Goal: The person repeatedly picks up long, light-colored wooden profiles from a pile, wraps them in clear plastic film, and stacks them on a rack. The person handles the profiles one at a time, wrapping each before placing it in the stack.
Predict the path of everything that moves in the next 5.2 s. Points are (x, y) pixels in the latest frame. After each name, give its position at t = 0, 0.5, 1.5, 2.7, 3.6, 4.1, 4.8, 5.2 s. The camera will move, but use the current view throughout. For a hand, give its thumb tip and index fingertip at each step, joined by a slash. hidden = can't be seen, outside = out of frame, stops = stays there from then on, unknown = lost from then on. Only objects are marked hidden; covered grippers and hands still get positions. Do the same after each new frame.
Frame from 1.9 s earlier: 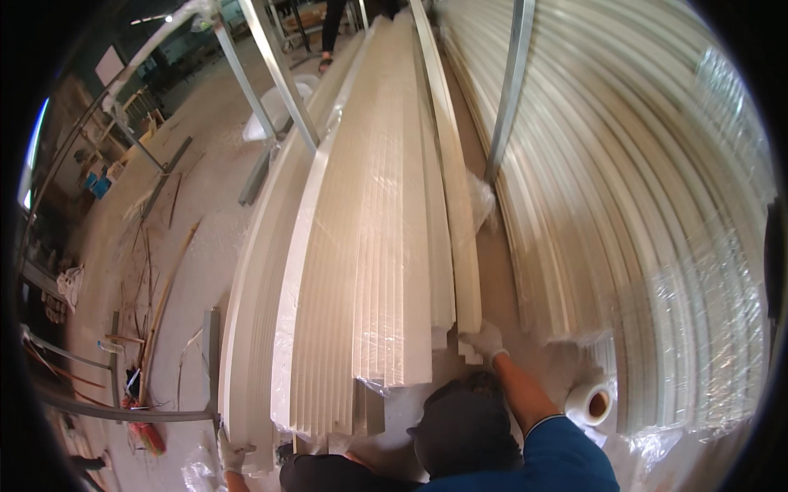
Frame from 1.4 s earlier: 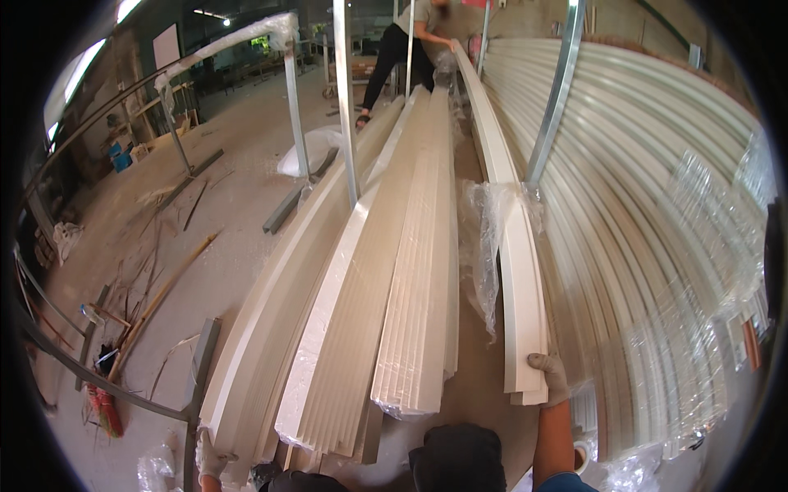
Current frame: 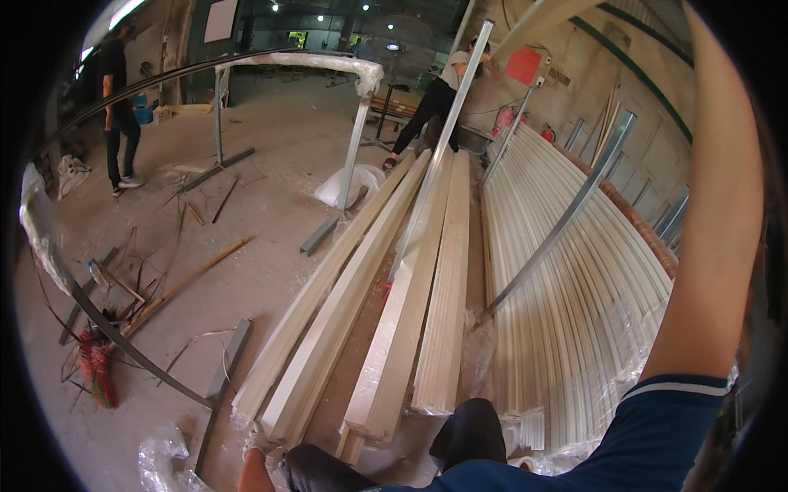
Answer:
narrow bunch of long cream profiles: hidden hidden (294, 382) (375, 363) stops
film-wrapped bundle of cream profiles: (448, 295) (448, 295) (448, 295) (448, 295) (448, 295) (448, 295) (431, 324) (424, 326)
left hand: (287, 443)/(253, 417) (282, 438)/(255, 419) (271, 430)/(263, 407) (236, 432)/(232, 409) (254, 415)/(240, 401) (253, 410)/(238, 398) (417, 376)/(411, 379) (413, 375)/(408, 379)

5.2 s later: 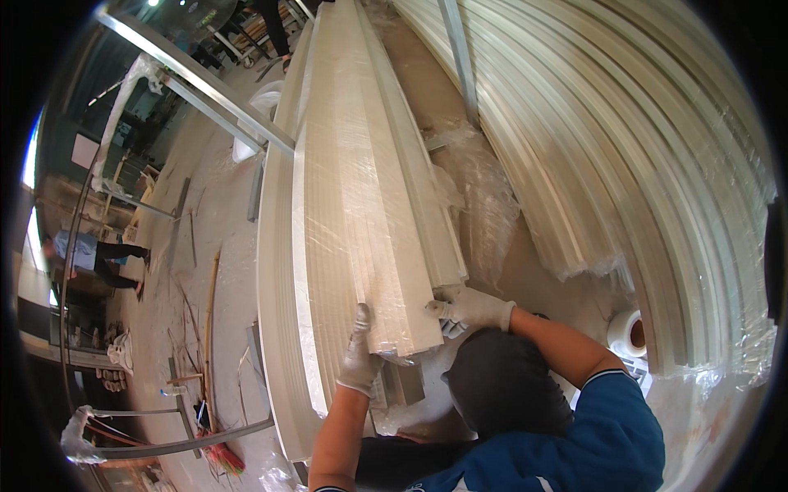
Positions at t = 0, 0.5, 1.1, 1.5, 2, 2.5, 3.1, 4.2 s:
film-wrapped bundle of cream profiles: (376, 203) (378, 213) (391, 241) (387, 248) (388, 246) (386, 244) (386, 252) (373, 210)
left hand: (359, 308)/(382, 300) (369, 314)/(392, 305) (380, 321)/(391, 299) (408, 338)/(391, 297) (385, 329)/(389, 306) (376, 322)/(392, 305) (378, 333)/(389, 307) (389, 341)/(368, 300)
right hand: (426, 307)/(426, 306) (426, 308)/(408, 303) (426, 304)/(411, 301) (426, 304)/(411, 301) (426, 304)/(412, 301) (427, 304)/(413, 305) stops

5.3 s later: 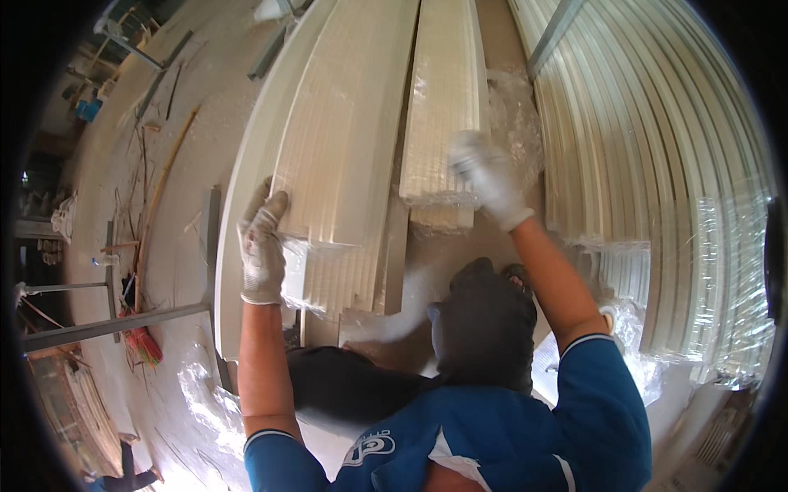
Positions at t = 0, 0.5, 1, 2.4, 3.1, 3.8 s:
film-wrapped bundle of cream profiles: (347, 123) (345, 112) (374, 59) stops
film-wrapped bundle of cream profiles: (443, 105) (443, 105) (443, 105) (491, 73) (502, 80) (498, 79)
left hand: (276, 200)/(276, 180) (264, 225)/(261, 196) (459, 163)/(456, 166) (456, 154)/(448, 156) (463, 160)/(464, 172) (436, 139)/(442, 176)
right hand: (450, 160)/(445, 158) (448, 189)/(470, 147) (457, 145)/(461, 116) (510, 188)/(484, 196) (521, 197)/(494, 195) (520, 196)/(497, 195)

